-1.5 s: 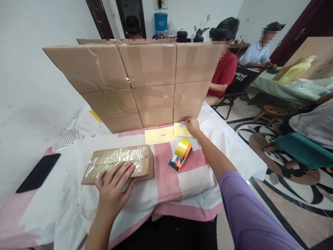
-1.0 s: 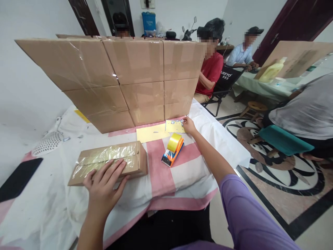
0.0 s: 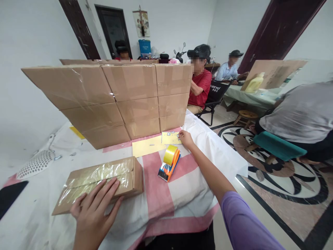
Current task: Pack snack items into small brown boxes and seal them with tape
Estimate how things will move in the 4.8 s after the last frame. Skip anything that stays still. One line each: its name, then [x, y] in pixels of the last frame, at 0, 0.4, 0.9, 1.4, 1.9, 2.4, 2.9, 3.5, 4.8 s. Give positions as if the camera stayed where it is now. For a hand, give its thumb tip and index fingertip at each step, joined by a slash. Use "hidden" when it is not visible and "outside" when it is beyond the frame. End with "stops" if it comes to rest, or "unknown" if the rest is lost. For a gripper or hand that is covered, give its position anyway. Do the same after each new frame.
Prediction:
small white and blue sticker: hidden hidden hidden hidden hidden hidden [176, 130] [160, 156] [136, 170]
right hand: [180, 135]/[178, 135] [182, 136]/[180, 132] [179, 137]/[177, 136] [172, 132]/[170, 133] [174, 134]/[172, 132] [169, 133]/[171, 133] [172, 129]/[171, 131] [156, 157]/[155, 159] [140, 184]/[139, 168]

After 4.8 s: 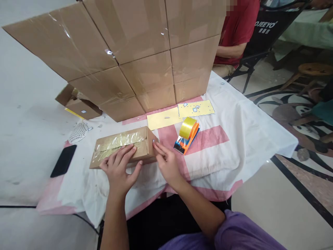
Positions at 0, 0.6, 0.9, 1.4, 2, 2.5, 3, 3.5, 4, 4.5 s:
small taped brown box: [124, 148] [124, 148] [124, 150] [126, 161] [229, 83] [223, 81] stops
small brown box with flaps: [81, 103] [81, 103] [81, 103] [81, 103] [81, 103] [81, 103] [71, 101] [37, 100] outside [105, 185]
small white and blue sticker: [154, 142] [199, 109] [227, 89] stops
left hand: [140, 159]/[136, 149] [141, 160]/[135, 150] [136, 163]/[134, 151] [103, 198]/[88, 191] [135, 172]/[134, 162] [107, 160]/[105, 149] [86, 101]/[73, 97] [53, 98]/[55, 103] [11, 179]/[21, 176] [50, 212]/[46, 196]
right hand: [156, 155]/[154, 140] [155, 156]/[150, 138] [152, 158]/[156, 133] [148, 188]/[160, 135] [223, 95]/[256, 76] [222, 136]/[224, 128] [223, 142]/[224, 134] [222, 141]/[224, 134] [168, 165]/[165, 147] [148, 166]/[149, 158]

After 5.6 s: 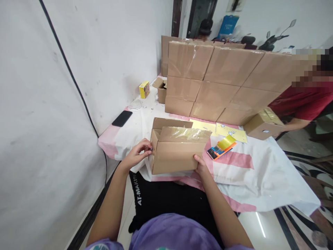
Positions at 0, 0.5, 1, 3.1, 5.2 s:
small brown box with flaps: [178, 147] [178, 147] [178, 146] [169, 136] [193, 135]
yellow snack box: [144, 90] [144, 90] [144, 90] [144, 90] [197, 127]
left hand: [152, 151]/[150, 150] [153, 153]/[151, 152] [153, 151]/[149, 143] [228, 104]/[224, 100] unknown
right hand: [193, 156]/[191, 149] [193, 155]/[191, 149] [193, 155]/[191, 148] [176, 160]/[191, 139] [204, 131]/[200, 112]

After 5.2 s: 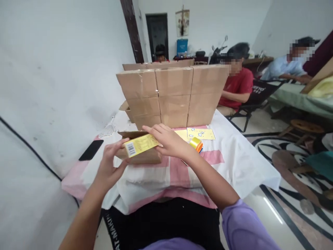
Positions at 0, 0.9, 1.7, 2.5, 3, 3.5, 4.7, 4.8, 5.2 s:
small brown box with flaps: [143, 151] [144, 160] [145, 154] [147, 151] [147, 153] [148, 147] stops
yellow snack box: [140, 144] [117, 144] [141, 147] [146, 149] hidden hidden hidden hidden hidden
orange and blue tape dispenser with yellow tape: [196, 144] [196, 144] [196, 144] [196, 144] [196, 144] [196, 144] [184, 140] [183, 141] [191, 140]
right hand: [155, 144]/[143, 130] [134, 146]/[135, 134] [148, 148]/[148, 141] [163, 144]/[165, 131] [167, 143]/[162, 140] [174, 147]/[175, 141] [194, 130]/[185, 137] [192, 131]/[184, 139] [197, 136]/[192, 145]

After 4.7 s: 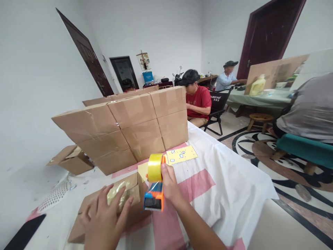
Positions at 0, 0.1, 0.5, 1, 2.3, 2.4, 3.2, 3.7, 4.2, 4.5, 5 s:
orange and blue tape dispenser with yellow tape: [156, 181] [154, 185] [162, 180] [169, 177] [170, 182] [170, 181] [176, 176] [173, 176] [172, 177] [169, 179] [171, 176]
left hand: [128, 200]/[127, 190] [137, 199]/[137, 190] [156, 198]/[155, 207] [163, 202]/[162, 217] [167, 211]/[164, 229] [167, 212]/[164, 229] [173, 212]/[171, 223] [173, 211]/[170, 208] [171, 212]/[172, 213] [172, 211]/[171, 209] [164, 211]/[166, 230]
right hand: [164, 164]/[157, 174] [161, 167]/[156, 180] [168, 173]/[166, 186] [179, 166]/[175, 179] [179, 162]/[174, 173] [179, 161]/[174, 172] [184, 155]/[181, 167] [178, 156]/[179, 168] [172, 157]/[174, 167] [169, 159]/[171, 168] [171, 158]/[174, 168]

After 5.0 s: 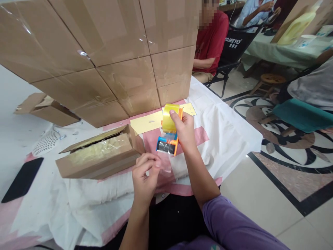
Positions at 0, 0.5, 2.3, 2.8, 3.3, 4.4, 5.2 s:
orange and blue tape dispenser with yellow tape: [170, 128] [174, 127] [177, 127] [175, 128] [173, 129] [171, 130] hidden
left hand: [159, 160]/[160, 173] [161, 159]/[161, 173] [172, 156]/[173, 163] [171, 156]/[172, 164] [169, 155]/[170, 162] [168, 156]/[169, 162] [163, 157]/[169, 162]
right hand: [170, 109]/[172, 121] [176, 107]/[179, 121] [180, 107]/[181, 122] unknown

